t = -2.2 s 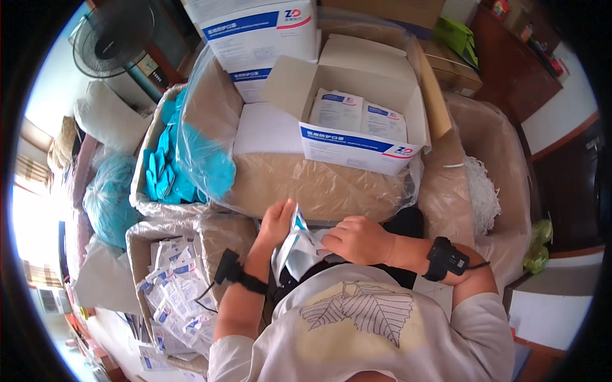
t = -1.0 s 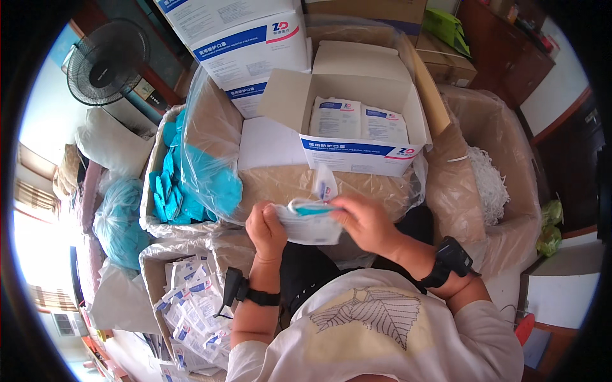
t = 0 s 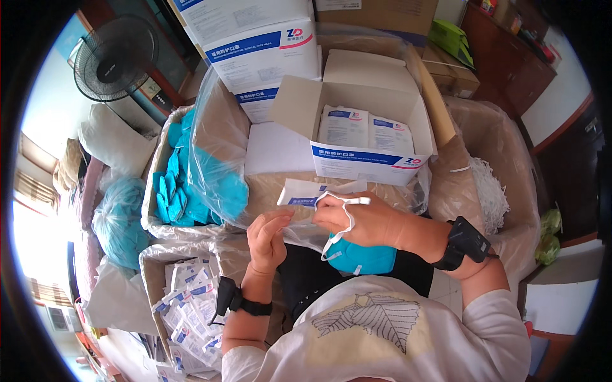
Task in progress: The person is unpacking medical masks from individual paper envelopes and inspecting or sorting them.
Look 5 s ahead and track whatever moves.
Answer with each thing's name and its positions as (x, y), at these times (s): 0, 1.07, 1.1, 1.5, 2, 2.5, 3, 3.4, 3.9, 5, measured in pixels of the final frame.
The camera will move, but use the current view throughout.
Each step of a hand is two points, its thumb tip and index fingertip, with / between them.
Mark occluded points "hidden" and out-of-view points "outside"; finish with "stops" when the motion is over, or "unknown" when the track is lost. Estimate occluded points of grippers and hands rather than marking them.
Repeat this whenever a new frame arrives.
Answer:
white paper mask envelopes: (304, 208) (301, 222) (298, 223) (281, 243) (202, 296) hidden hidden hidden hidden hidden
teal folded mask: (361, 255) (354, 261) (353, 262) (331, 224) (367, 236) (401, 242) (360, 233) (344, 237) (346, 252) (274, 244)
teal folded mask: hidden (307, 227) (306, 229) (299, 130) (318, 163) (290, 217) (344, 250) (322, 231) (331, 232) (267, 248)
left hand: (281, 221)/(284, 218) (285, 227)/(289, 220) (284, 228)/(288, 221) (233, 230)/(239, 226) (167, 280)/(159, 274) (288, 220)/(295, 213) (355, 257)/(353, 241) (344, 245)/(339, 231) (333, 246)/(341, 229) (278, 187)/(280, 198)
right hand: (328, 226)/(324, 220) (318, 234)/(315, 219) (317, 235)/(316, 221) (323, 149)/(324, 162) (349, 171)/(345, 175) (418, 217)/(394, 221) (395, 221)/(379, 220) (365, 239)/(360, 240) (357, 240)/(355, 223) (378, 241)/(371, 250)

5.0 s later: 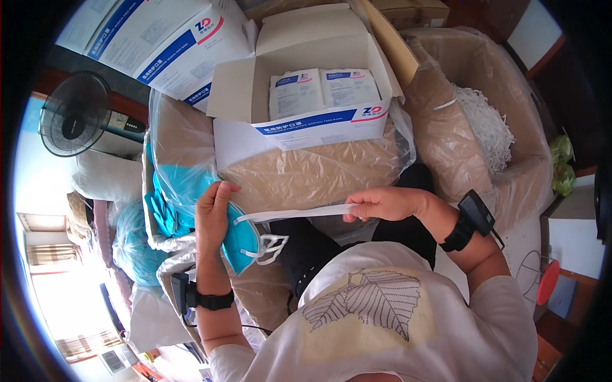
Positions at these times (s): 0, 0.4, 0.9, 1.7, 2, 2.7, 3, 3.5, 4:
teal folded mask: (239, 241) (232, 227) (204, 213) (297, 283) (298, 285) (319, 286) (308, 289) (305, 278) (294, 282)
teal folded mask: (233, 246) (228, 231) (201, 217) (294, 284) (296, 287) hidden hidden hidden (291, 284)
left hand: (228, 183)/(237, 191) (218, 154)/(226, 157) (194, 140)/(193, 141) (327, 245)/(330, 249) (312, 240)/(317, 256) (327, 249)/(333, 268) (300, 247)/(306, 260) (293, 217)/(304, 239) (314, 231)/(313, 252)
right hand: (351, 212)/(349, 222) (291, 206)/(291, 212) (291, 229)/(297, 243) (327, 233)/(336, 238) (327, 238)/(335, 241) (390, 246)/(404, 250) (433, 197)/(443, 209) (329, 228)/(326, 232) (331, 238)/(340, 249)

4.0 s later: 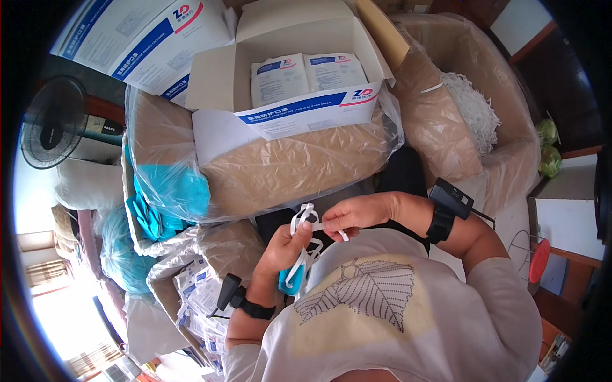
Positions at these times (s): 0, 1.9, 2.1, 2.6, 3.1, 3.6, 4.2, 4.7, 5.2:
teal folded mask: (291, 279) (291, 220) (306, 213) (323, 229) (324, 231) (324, 236) (220, 217) (232, 240) (252, 247)
teal folded mask: (288, 281) (289, 222) (303, 217) (321, 232) (322, 234) (322, 239) (218, 219) (220, 243) (240, 249)
bunch of white elastic straps: hidden (297, 198) (309, 186) (317, 187) (331, 190) (327, 181) (329, 353) (263, 174) (270, 193)
left hand: (306, 223)/(307, 245) (238, 191)/(250, 183) (272, 198)/(279, 196) (308, 201)/(302, 194) (312, 214)/(304, 202) (304, 209)/(304, 211) (195, 201)/(209, 204) (214, 212)/(230, 218) (235, 208)/(252, 179)
right hand: (326, 228)/(335, 240) (301, 226)/(299, 228) (316, 194)/(312, 202) (315, 199)/(311, 203) (329, 194)/(320, 203) (324, 186)/(313, 201) (339, 300)/(339, 290) (263, 221)/(262, 191) (271, 228)/(265, 198)

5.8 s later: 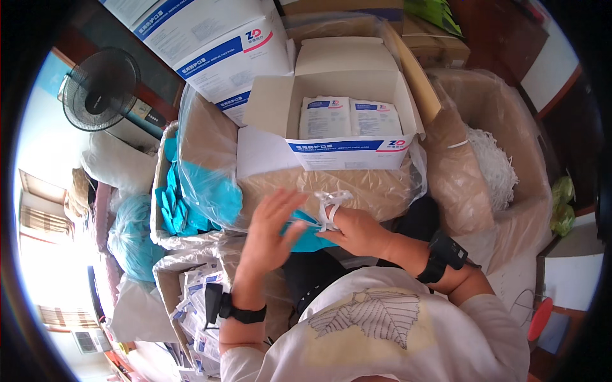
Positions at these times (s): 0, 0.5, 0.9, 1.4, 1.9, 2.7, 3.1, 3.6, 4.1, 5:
teal folded mask: (307, 234) (315, 252) (256, 227) (182, 225) hidden hidden hidden hidden hidden hidden
teal folded mask: (305, 229) (312, 254) (255, 229) (181, 228) hidden hidden hidden hidden hidden hidden
bunch of white elastic straps: (330, 210) (328, 227) (317, 248) (410, 227) (522, 145) hidden hidden hidden hidden hidden
white paper mask envelopes: (375, 119) (375, 119) (375, 119) (375, 119) (375, 119) (375, 133) (378, 118) (371, 76) (330, 245) (315, 255)
left hand: (303, 223)/(300, 202) (308, 216)/(305, 220) (236, 207)/(238, 205) (160, 232)/(173, 222) (178, 210)/(173, 213) (339, 164)/(336, 139) (341, 164)/(339, 140) (364, 95)/(347, 70) (345, 214)/(340, 207) (302, 205)/(309, 217)
right hand: (323, 233)/(328, 217) (329, 242)/(328, 234) (312, 258)/(323, 272) (410, 229)/(417, 242) (515, 160)/(517, 171) (357, 123)/(364, 112) (368, 100)/(365, 95) (399, 72)/(398, 54) (372, 216)/(383, 207) (346, 266)/(360, 257)

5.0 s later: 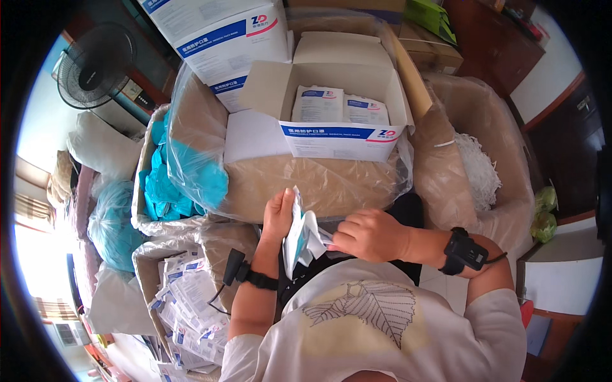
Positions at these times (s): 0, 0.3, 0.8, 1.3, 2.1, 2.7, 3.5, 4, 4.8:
white paper mask envelopes: (302, 239) (278, 213) (295, 220) (288, 213) (273, 205) (264, 225) (188, 289) (183, 278) hidden
teal folded mask: hidden (283, 192) (304, 200) (286, 181) (345, 245) (325, 240) (360, 217) (346, 247) (333, 208)
teal folded mask: hidden hidden (303, 225) (301, 212) (289, 199) (282, 222) (318, 154) (286, 190) (316, 228)
left hand: (290, 190)/(295, 204) (245, 166)/(253, 175) (262, 183)/(266, 186) (252, 179)/(257, 187) (244, 191)/(250, 190) (255, 207)/(258, 210) (159, 296)/(148, 302) (284, 196)/(289, 190) (304, 231)/(317, 216)
right hand: (335, 250)/(349, 240) (351, 268)/(356, 258) (318, 217)/(321, 200) (319, 184)/(322, 175) (314, 214)/(312, 200) (289, 222)/(297, 215) (349, 157)/(340, 155) (344, 200)/(338, 193) (362, 213)/(356, 219)

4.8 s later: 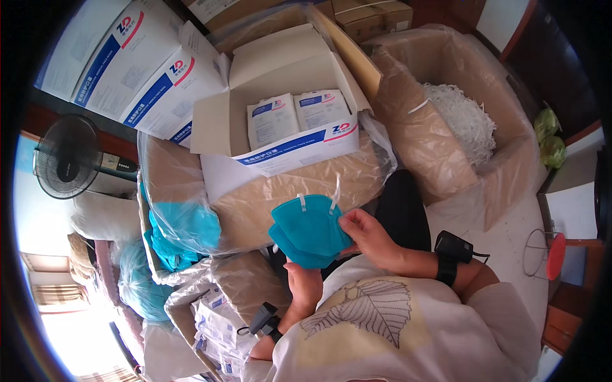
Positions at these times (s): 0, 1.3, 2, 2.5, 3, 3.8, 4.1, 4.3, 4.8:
teal folded mask: (312, 223) (313, 265) (289, 315) (280, 316) (234, 300) (222, 268) (300, 308) (306, 314) (280, 333)
teal folded mask: (300, 248) (308, 271) (286, 319) (276, 318) (231, 305) (220, 273) (296, 311) (302, 316) hidden
left hand: (287, 256)/(300, 235) (291, 210)/(301, 225) (328, 277)/(331, 263) (315, 290)/(288, 291) (193, 246)/(211, 250) (205, 228)/(210, 235) (328, 271)/(327, 262) (340, 278)/(337, 282) (327, 318)/(321, 314)
right hand: (342, 219)/(341, 225) (309, 252)/(312, 246) (329, 230)/(333, 235) (352, 278)/(361, 279) (331, 181)/(329, 195) (325, 273)/(330, 283) (318, 262)/(326, 266) (340, 269)/(351, 268) (389, 289)/(410, 290)

